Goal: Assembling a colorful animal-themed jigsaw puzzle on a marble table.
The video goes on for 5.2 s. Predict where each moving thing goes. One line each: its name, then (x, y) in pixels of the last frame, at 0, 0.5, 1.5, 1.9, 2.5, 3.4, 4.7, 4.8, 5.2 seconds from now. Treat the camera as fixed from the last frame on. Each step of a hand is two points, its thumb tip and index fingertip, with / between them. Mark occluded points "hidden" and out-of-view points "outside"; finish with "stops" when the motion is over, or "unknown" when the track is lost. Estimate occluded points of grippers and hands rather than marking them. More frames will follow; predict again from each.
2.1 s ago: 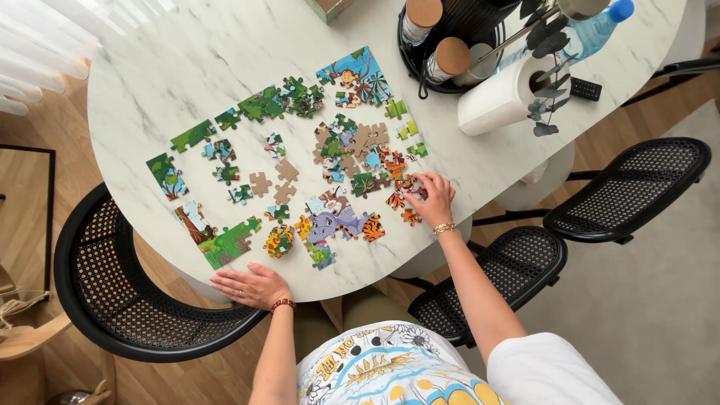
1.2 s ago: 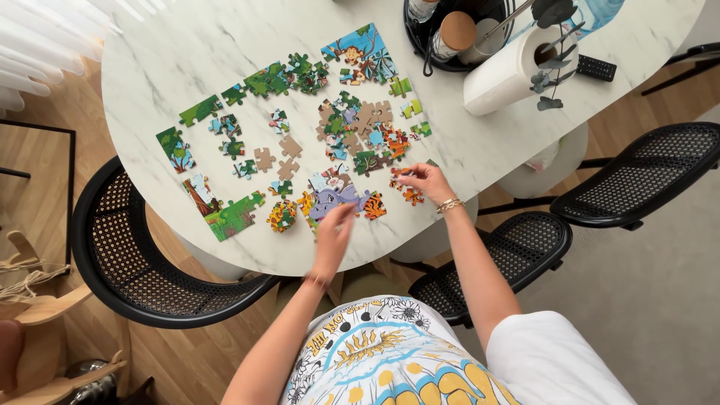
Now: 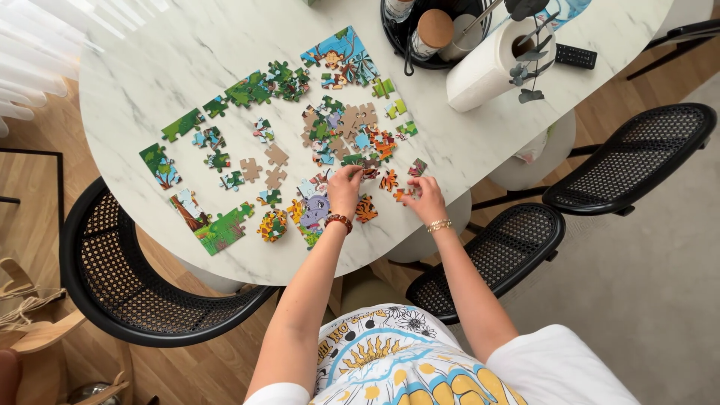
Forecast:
orange tiger fur puzzle piece: (401, 196) (405, 197) (377, 159) (374, 159) (348, 160) (346, 162) (356, 157) stops
green edge puzzle piece: (406, 130) (406, 130) (406, 130) (406, 130) (406, 130) (406, 130) (380, 142) (378, 142) (384, 146)
left hand: (359, 172)/(361, 168) (351, 163)/(354, 159) (374, 172)/(367, 152) (378, 170)/(368, 154) (357, 165)/(347, 155) (353, 169)/(346, 166) (356, 160)/(352, 160) stops
right hand: (399, 200)/(408, 183) (400, 205)/(411, 191) (383, 160)/(384, 147) (380, 166)/(382, 152) (380, 185)/(389, 165) (397, 151)/(409, 143) (381, 148)/(387, 145) (379, 148)/(383, 144) (375, 154)/(381, 146)

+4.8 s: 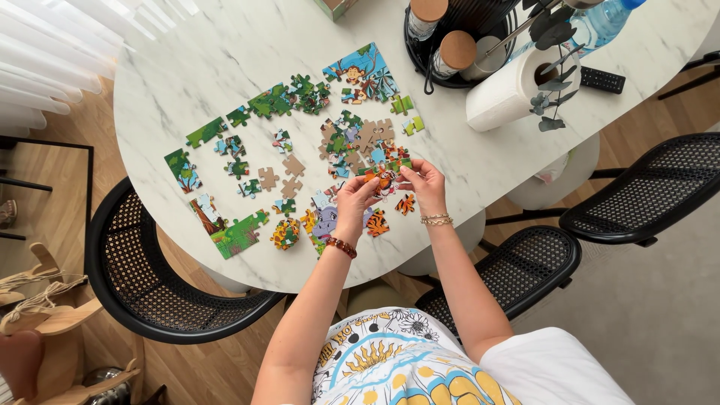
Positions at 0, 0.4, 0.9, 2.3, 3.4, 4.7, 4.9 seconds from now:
orange tiger fur puzzle piece: (377, 178) (380, 180) (388, 180) (418, 151) (415, 154) (414, 160) (415, 160)
tiger face puzzle piece: (386, 182) (389, 185) (397, 184) (428, 156) (426, 157) stops
green edge puzzle piece: (401, 164) (405, 168) (416, 170) (441, 141) (437, 145) (431, 149) (431, 149)
left hand: (377, 178)/(374, 177) (381, 180)/(376, 180) (389, 181)/(385, 181) (402, 157)/(397, 147) (426, 191)/(423, 169) (424, 197)/(419, 175) (425, 198)/(419, 176)
right hand: (400, 168)/(405, 164) (395, 172)/(403, 166) (401, 172)/(410, 165) (428, 146)/(439, 133) (426, 149)/(436, 141) (432, 186)/(450, 169) (430, 180)/(429, 163)

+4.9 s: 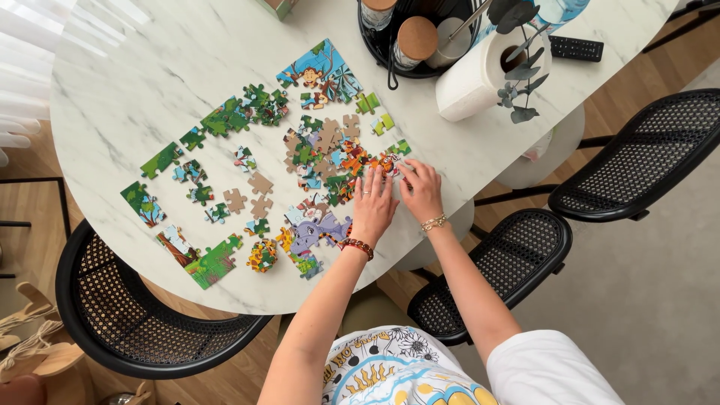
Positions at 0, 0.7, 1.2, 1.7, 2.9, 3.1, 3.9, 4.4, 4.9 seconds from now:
left hand: (398, 200)/(389, 177) (400, 195)/(388, 166) (398, 195)/(388, 164) (391, 194)/(389, 166) (363, 229)/(356, 207) (351, 234)/(344, 213) (347, 232)/(338, 213) (354, 222)/(341, 205) (361, 195)/(361, 189)
right hand: (399, 181)/(395, 164) (400, 171)/(392, 152) (400, 174)/(392, 159) (401, 189)/(388, 174) (408, 193)/(419, 175) (408, 193)/(417, 174) (353, 190)/(348, 175) (358, 213)/(359, 204) (379, 194)/(383, 188)

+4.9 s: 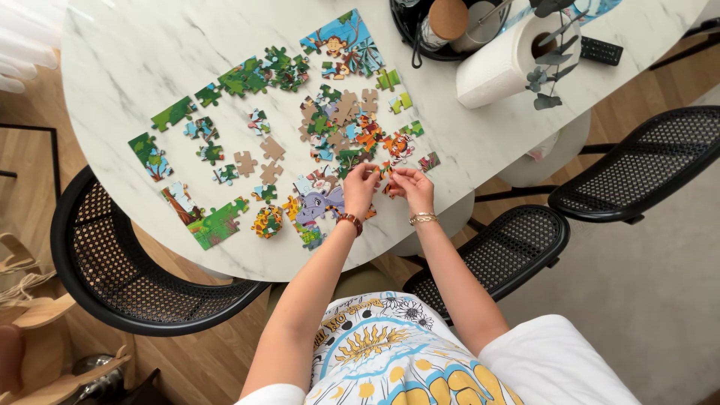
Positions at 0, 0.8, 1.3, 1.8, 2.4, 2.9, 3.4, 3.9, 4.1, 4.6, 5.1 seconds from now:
green and brown puzzle piece: hidden hidden hidden hidden hidden hidden hidden hidden hidden (285, 132) (286, 151)
purple puzzle piece: hidden hidden hidden hidden hidden hidden hidden hidden hidden (322, 141) (338, 139)
left hand: (378, 173)/(378, 168) (383, 161)/(376, 157) (371, 159)/(369, 156) (363, 213)/(360, 205) (368, 214)/(363, 202) (375, 181)/(374, 158) (365, 176)/(366, 157) (310, 144)/(298, 132) (313, 140)/(297, 130) (290, 139)/(287, 130) (288, 160)/(287, 152)
right hand: (396, 175)/(399, 170) (412, 161)/(404, 146) (412, 165)/(403, 151) (393, 198)/(406, 180) (393, 192)/(397, 181) (400, 146)/(403, 134) (366, 148)/(384, 135) (335, 143)/(344, 137) (323, 146)/(338, 138) (329, 141)/(327, 141) (344, 139)/(346, 136)

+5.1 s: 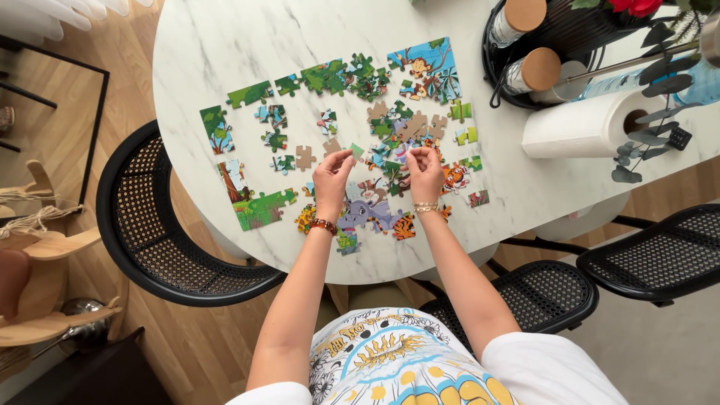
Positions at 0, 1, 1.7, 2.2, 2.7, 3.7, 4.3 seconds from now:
pale pink puzzle piece: hidden hidden (372, 163) (368, 178) (365, 208) (400, 215) (421, 222)
green and brown puzzle piece: (354, 151) (331, 147) stops
left hand: (352, 160)/(352, 151) (331, 154)/(323, 138) (371, 168)/(365, 148) (358, 183)/(355, 173) (357, 203)/(362, 197) (386, 214)/(389, 205) (385, 231)/(388, 221)
right hand: (408, 154)/(411, 151) (376, 162)/(385, 144) (399, 141)/(404, 133) (380, 179)/(380, 176) (377, 209)/(378, 196) (415, 213)/(413, 207) (429, 226)/(432, 220)

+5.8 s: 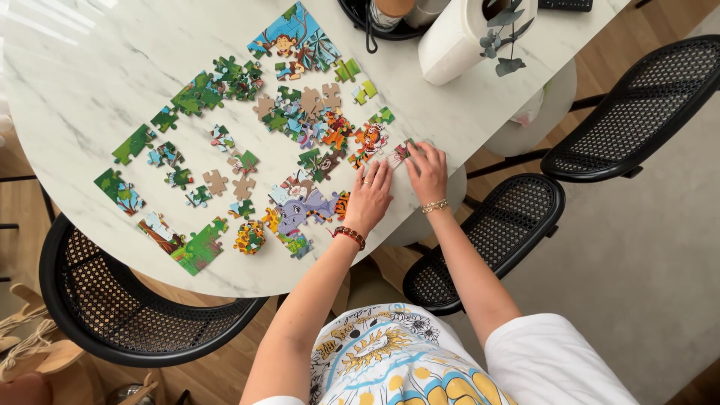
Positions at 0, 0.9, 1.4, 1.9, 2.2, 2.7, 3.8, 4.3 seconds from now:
orange black-striped puzzle piece: (369, 185) (369, 185) (369, 185) (369, 185) (369, 185) (371, 184) (380, 178) (383, 178)
left hand: (390, 197)/(390, 167) (386, 198)/(389, 172) (366, 216)/(363, 195) (375, 218)/(369, 190) (365, 200)/(358, 183) (342, 203)/(335, 189) (373, 192)/(368, 175) (374, 187)/(375, 174)
right hand: (405, 158)/(405, 141) (397, 180)/(392, 163) (396, 182)/(391, 164) (394, 183)/(390, 165) (395, 183)/(390, 165) (372, 191)/(367, 170) (385, 182)/(388, 189) (399, 177)/(393, 162)

